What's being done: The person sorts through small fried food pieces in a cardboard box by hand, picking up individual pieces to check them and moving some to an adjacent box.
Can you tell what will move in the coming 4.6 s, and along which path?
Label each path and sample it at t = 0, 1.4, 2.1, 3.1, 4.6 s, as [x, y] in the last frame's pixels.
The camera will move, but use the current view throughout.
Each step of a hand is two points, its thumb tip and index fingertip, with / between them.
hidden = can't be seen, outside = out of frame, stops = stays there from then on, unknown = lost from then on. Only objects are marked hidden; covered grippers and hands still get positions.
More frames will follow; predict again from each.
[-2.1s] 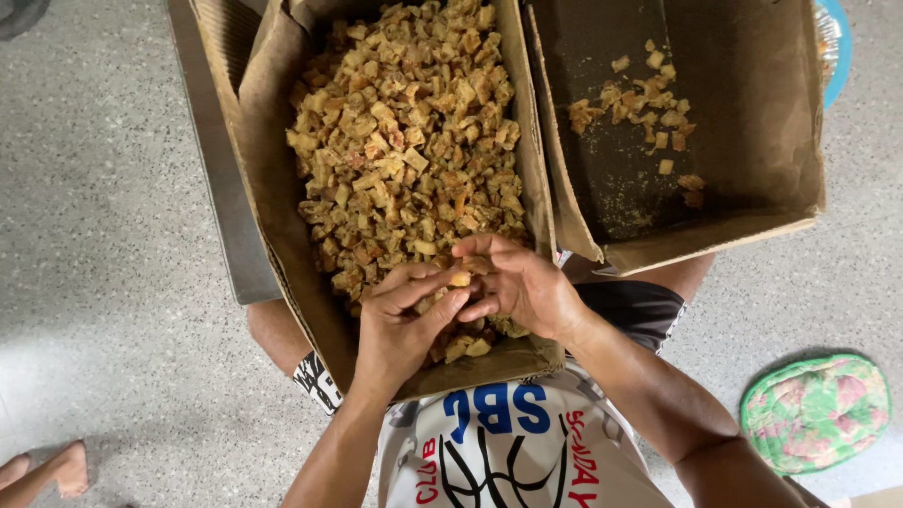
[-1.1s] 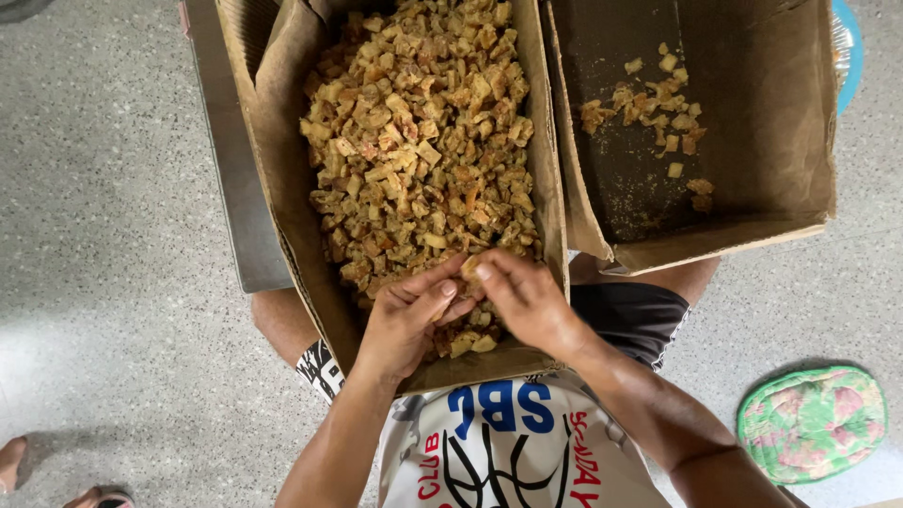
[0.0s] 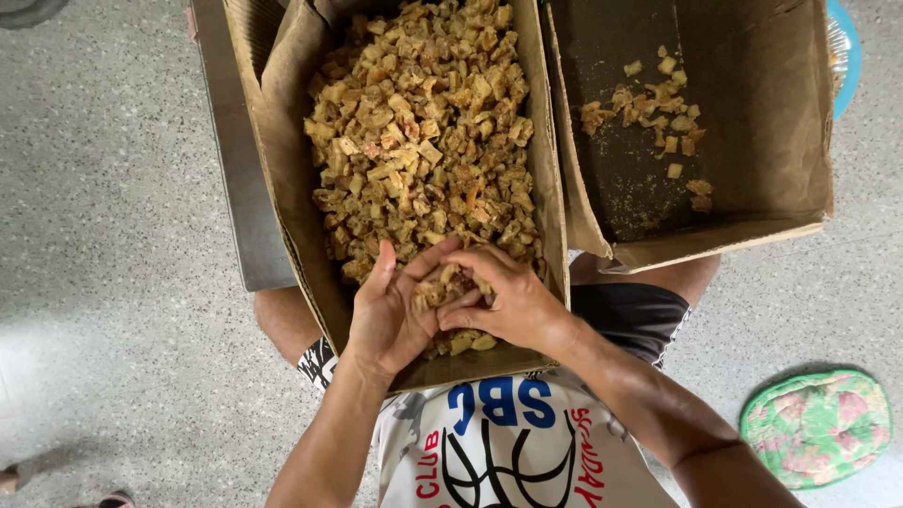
handful of fried food pieces: [450, 286] [461, 275] [475, 293] [475, 286] hidden
left hand: [378, 241]/[457, 243] [450, 295]/[446, 267] [449, 288]/[448, 279] [442, 291]/[442, 266] [444, 290]/[455, 271]
right hand: [448, 313]/[456, 270] [476, 287]/[469, 261] [460, 300]/[464, 279] [494, 265]/[472, 270] [487, 285]/[468, 259]

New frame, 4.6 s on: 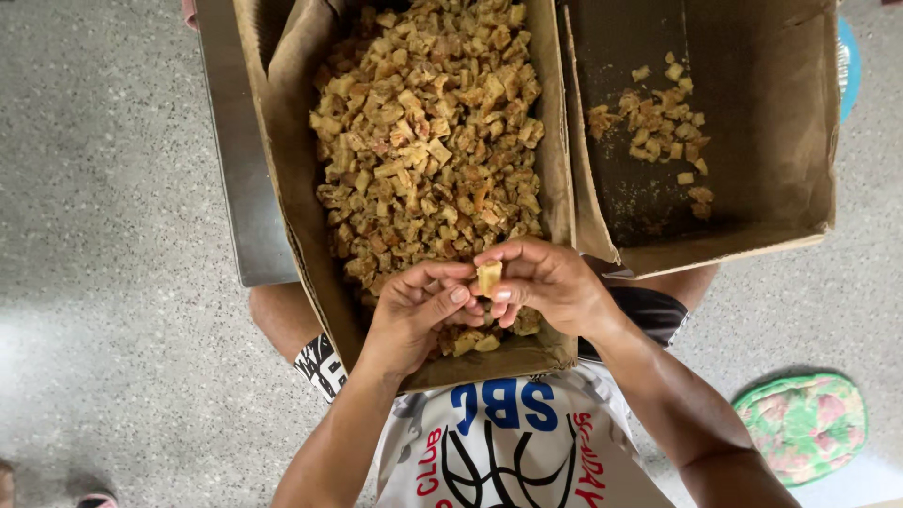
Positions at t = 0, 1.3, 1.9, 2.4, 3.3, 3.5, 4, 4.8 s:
golden fried food piece: [488, 277] [475, 284] [514, 278] hidden hidden hidden hidden hidden
clump of fried food pieces: hidden hidden hidden hidden [474, 284] [469, 268] [480, 278] [457, 269]
left hand: [457, 289]/[468, 270] [470, 302]/[468, 272] [469, 300]/[469, 282] [426, 259]/[429, 243] [447, 278]/[461, 258] [456, 282]/[455, 246] [433, 281]/[442, 256] [458, 288]/[450, 275]
right hand: [500, 286]/[481, 259] [492, 288]/[479, 262] [532, 267]/[509, 251] [505, 226]/[485, 194] [495, 257]/[477, 263] [491, 270]/[471, 253] [496, 268]/[464, 251] [471, 290]/[463, 262]

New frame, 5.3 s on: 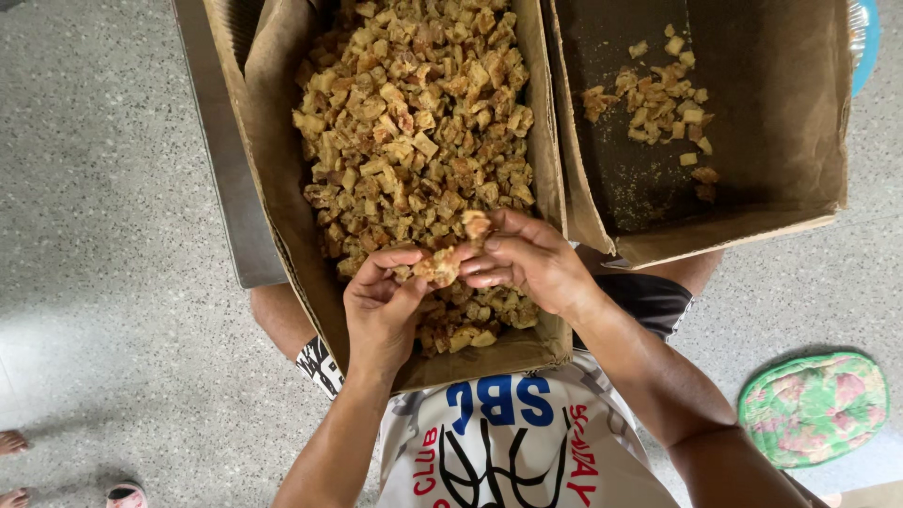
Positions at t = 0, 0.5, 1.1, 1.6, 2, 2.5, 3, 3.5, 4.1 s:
clump of fried food pieces: [442, 265] [448, 269] [454, 268] [439, 268] [448, 261] [459, 269] [467, 268] [459, 270] [447, 272]
left hand: [422, 279]/[415, 257] [427, 270]/[432, 255] [424, 259]/[444, 265] [413, 264]/[427, 229] [422, 269]/[431, 238] [443, 283]/[447, 263] [447, 286]/[444, 264] [456, 294]/[450, 258] [445, 284]/[444, 263]
right hand: [496, 239]/[476, 233] [472, 273]/[453, 259] [479, 268]/[459, 263] [478, 258]/[472, 248] [463, 264]/[464, 250] [476, 262]/[452, 250] [483, 257]/[472, 256] [480, 253]/[469, 262] [466, 277]/[461, 265]

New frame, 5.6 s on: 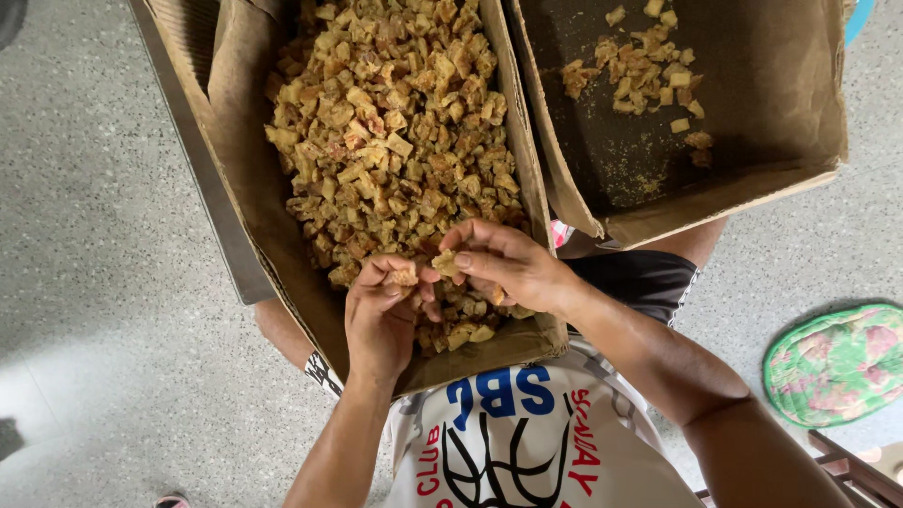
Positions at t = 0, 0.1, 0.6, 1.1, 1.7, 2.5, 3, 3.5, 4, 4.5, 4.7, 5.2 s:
clump of fried food pieces: [443, 264] [444, 272] [439, 274] [439, 279] [490, 332] hidden hidden hidden hidden hidden hidden hidden
handful of fried food pieces: hidden hidden hidden hidden hidden hidden hidden [429, 255] [442, 260] [431, 263] [428, 264] [436, 274]
left hand: [399, 283]/[409, 272] [405, 281]/[414, 276] [417, 284]/[432, 267] [431, 290]/[429, 272] [485, 348]/[489, 305] [318, 262]/[339, 244] [330, 265]/[351, 254] [367, 256]/[393, 233] [371, 254]/[403, 239] [393, 266]/[407, 246] [406, 272]/[410, 246] [434, 287]/[429, 252]
right hand: [461, 261]/[445, 257] [458, 262]/[447, 266] [463, 254]/[440, 254] [456, 274]/[443, 272] [463, 259]/[423, 284] [468, 267]/[456, 235] [441, 265]/[418, 226] [444, 231]/[409, 213] [470, 251]/[428, 227] [466, 254]/[438, 248] [459, 260]/[445, 258] [451, 263]/[438, 261]

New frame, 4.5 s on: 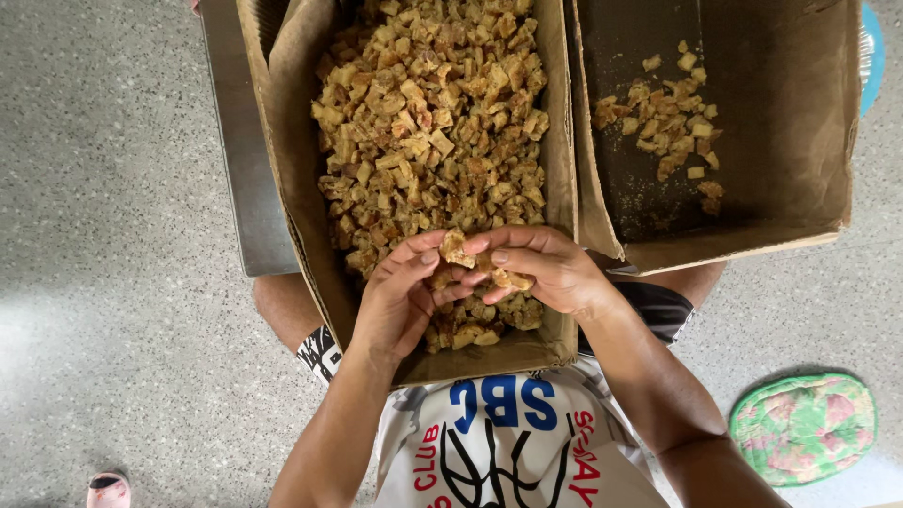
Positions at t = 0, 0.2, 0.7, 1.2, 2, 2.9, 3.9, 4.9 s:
handful of fried food pieces: [466, 257] [462, 258] [465, 269] [464, 277] [485, 267] [465, 265] [455, 272] [484, 304]
left hand: [430, 254]/[445, 237] [442, 262]/[447, 238] [464, 281]/[463, 248] [423, 240]/[441, 249] [473, 280]/[463, 261] [463, 270]/[463, 256] [436, 264]/[446, 259] [494, 309]/[498, 281]
right hand: [499, 253]/[472, 245] [491, 259]/[478, 255] [483, 261]/[467, 258] [487, 274]/[451, 244] [510, 233]/[461, 229] [492, 247]/[459, 243] [503, 244]/[480, 243] [501, 240]/[462, 267]

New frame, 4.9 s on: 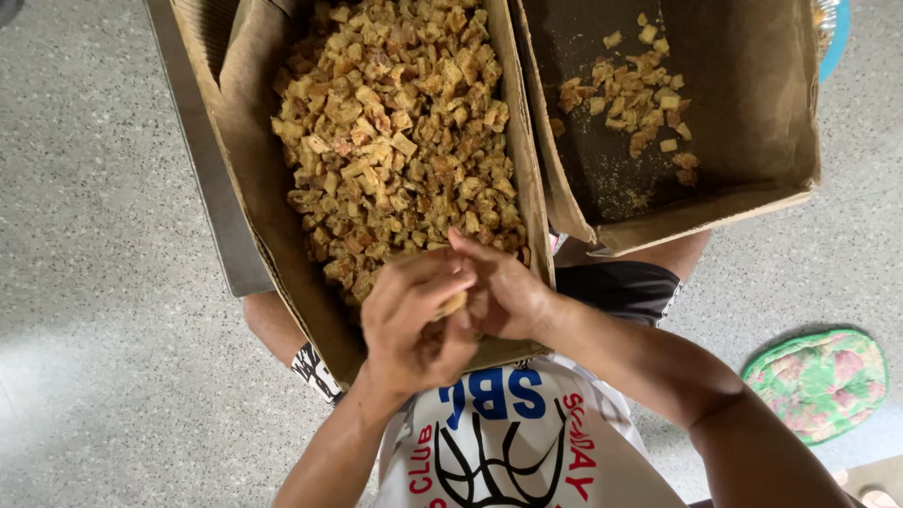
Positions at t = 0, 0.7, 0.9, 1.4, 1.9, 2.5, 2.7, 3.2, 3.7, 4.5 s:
handful of fried food pieces: [451, 302] [635, 145] hidden hidden hidden hidden hidden hidden hidden hidden
handful of fried food pieces: hidden hidden hidden [438, 290] [451, 288] [461, 290] [459, 276] [449, 274] [433, 282] [427, 283]
left hand: [461, 306]/[461, 278] [446, 298]/[442, 273] [429, 289]/[425, 268] [402, 306]/[395, 259] [424, 309]/[420, 279] [395, 274]/[415, 255] [404, 281]/[399, 259] [446, 306]/[438, 277] [425, 300]/[417, 280] [422, 287]/[428, 277]
right hand: [465, 236]/[429, 266] [618, 138]/[622, 114] [494, 273]/[467, 246] [470, 311]/[453, 289] [445, 313]/[440, 293] [470, 245]/[424, 257] [473, 231]/[427, 242] [482, 231]/[438, 237] [463, 277]/[449, 276] [459, 278]/[444, 267]

